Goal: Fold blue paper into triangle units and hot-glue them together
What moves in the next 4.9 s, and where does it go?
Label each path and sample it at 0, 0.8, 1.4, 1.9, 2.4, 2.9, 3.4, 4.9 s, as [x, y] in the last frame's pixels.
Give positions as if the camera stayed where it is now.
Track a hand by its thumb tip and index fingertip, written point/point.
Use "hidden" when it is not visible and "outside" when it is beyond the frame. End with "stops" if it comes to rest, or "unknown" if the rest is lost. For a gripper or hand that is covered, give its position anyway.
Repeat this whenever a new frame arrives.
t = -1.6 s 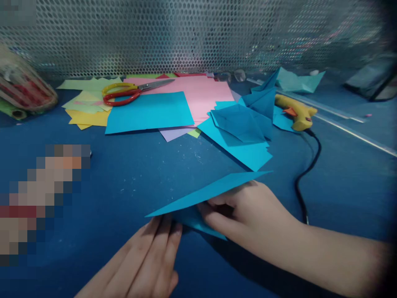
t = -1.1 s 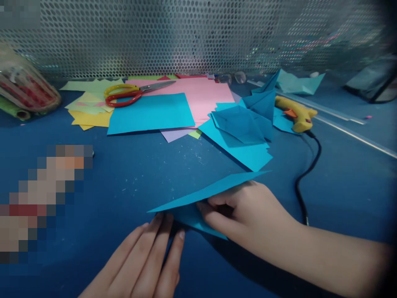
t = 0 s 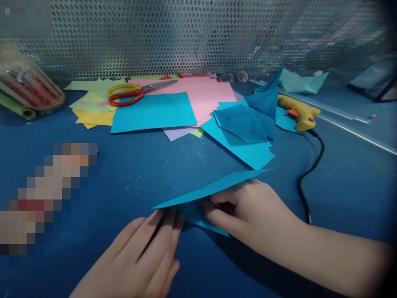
blue paper sheet with center crease: [200, 199] [203, 195] [211, 202] [215, 204] [202, 230] [201, 235] [197, 238] [196, 244]
left hand: [177, 259]/[183, 229] [175, 251]/[183, 224] [174, 249]/[188, 224] [175, 255]/[188, 223] [171, 241]/[174, 207] [174, 242]/[182, 210] [158, 245]/[174, 231] [169, 247]/[175, 235]
right hand: [210, 207]/[232, 222] [205, 202]/[195, 211] [209, 244]/[218, 243] [220, 180]/[208, 178] [212, 195]/[211, 194] [208, 182]/[200, 169] [206, 188]/[186, 182] [202, 218]/[176, 197]

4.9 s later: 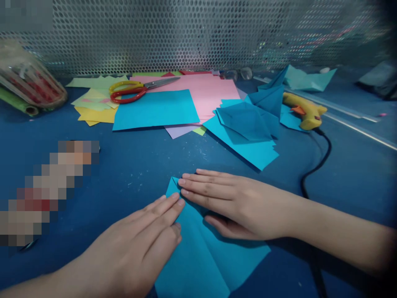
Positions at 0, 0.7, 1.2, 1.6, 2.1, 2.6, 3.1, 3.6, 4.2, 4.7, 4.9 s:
left hand: [171, 244]/[177, 233] [180, 231]/[192, 214] [176, 229]/[193, 218] [172, 228]/[192, 214] [167, 223]/[192, 217] [175, 227]/[181, 214] [169, 236]/[176, 230] [168, 225]/[175, 232] [171, 233]/[184, 221] [162, 227]/[173, 212] [151, 226]/[168, 224]
right hand: [204, 216]/[179, 195] [208, 212]/[179, 195] [207, 212]/[175, 190] [214, 215]/[185, 184] [229, 199]/[229, 209] [212, 203]/[198, 200] [210, 207]/[190, 203] [206, 211]/[172, 188] [199, 219]/[175, 192] [202, 212]/[186, 201] [203, 222]/[194, 216]

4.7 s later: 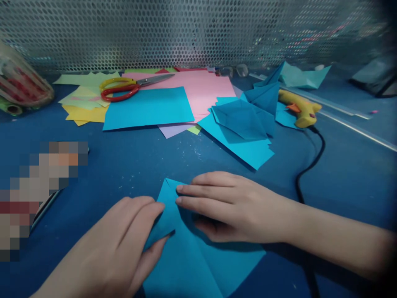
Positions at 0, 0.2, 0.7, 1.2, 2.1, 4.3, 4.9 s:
left hand: [152, 234]/[165, 217] [140, 234]/[159, 230] [127, 242]/[166, 214] [143, 253]/[169, 223] [147, 250]/[170, 221] [156, 241]/[169, 225] [164, 252]/[184, 209]
right hand: [194, 217]/[179, 206] [195, 229]/[186, 220] [194, 225]/[183, 214] [191, 227]/[171, 202] [193, 220]/[175, 204] [197, 225]/[158, 207] [200, 176]/[186, 167]

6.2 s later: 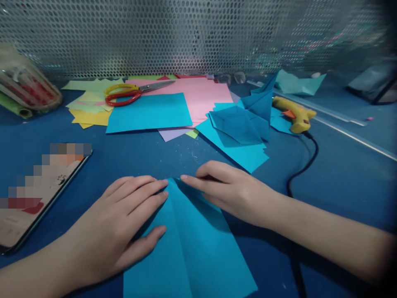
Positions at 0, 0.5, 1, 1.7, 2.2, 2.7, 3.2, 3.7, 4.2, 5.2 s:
left hand: [155, 221]/[169, 197] [161, 222]/[174, 193] [165, 222]/[174, 197] [153, 216]/[174, 198] [159, 218]/[171, 199] [153, 214]/[172, 183] [153, 215]/[169, 182] [157, 219]/[176, 191] [155, 220]/[176, 195] [151, 220]/[176, 195]
right hand: [199, 188]/[182, 180] [200, 194]/[178, 188] [201, 196]/[179, 190] [201, 195]/[179, 191] [202, 193]/[179, 190] [202, 196]/[177, 189] [203, 197]/[177, 190] [203, 199]/[177, 191] [206, 201]/[175, 192] [194, 193]/[201, 191]

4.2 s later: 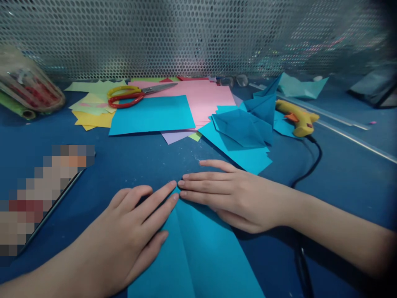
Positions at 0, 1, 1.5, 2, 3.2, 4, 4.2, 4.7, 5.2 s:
blue paper sheet with center crease: [188, 247] [186, 245] [183, 247] [178, 248] [166, 177] [165, 188] [165, 189] [163, 185] [176, 176]
left hand: [160, 224]/[180, 199] [156, 224]/[180, 199] [153, 226]/[179, 204] [156, 235]/[174, 200] [152, 240]/[171, 233] [159, 240]/[175, 243] [160, 239]/[178, 250] [152, 251]/[185, 245] [147, 244]/[184, 233]
right hand: [211, 206]/[180, 195] [198, 197]/[206, 195] [194, 233]/[199, 225] [192, 269]/[212, 237] [220, 221]/[201, 221] [202, 222]/[194, 220] [202, 222]/[193, 221] [191, 212]/[188, 214] [195, 201]/[191, 206]

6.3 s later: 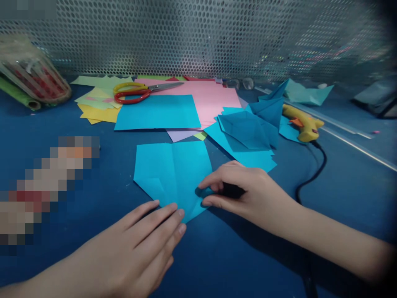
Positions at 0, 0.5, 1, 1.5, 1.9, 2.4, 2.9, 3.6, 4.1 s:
blue paper sheet with center crease: [174, 177] [175, 177] [175, 177] [175, 176] [176, 176] [176, 177] [175, 178] [183, 186] [186, 188]
left hand: [172, 254]/[189, 235] [180, 256]/[185, 241] [178, 263]/[177, 253] [176, 258]/[179, 248] [176, 261]/[176, 249] [177, 263]/[178, 249] [162, 238]/[181, 231] [175, 272]/[192, 268] [170, 249]/[187, 216]
right hand: [199, 198]/[199, 191] [203, 190]/[198, 190] [204, 189]/[213, 198] [207, 218]/[198, 219] [214, 210]/[202, 208] [234, 199]/[221, 210] [209, 203]/[197, 196] [206, 204]/[201, 210] [193, 204]/[201, 193]

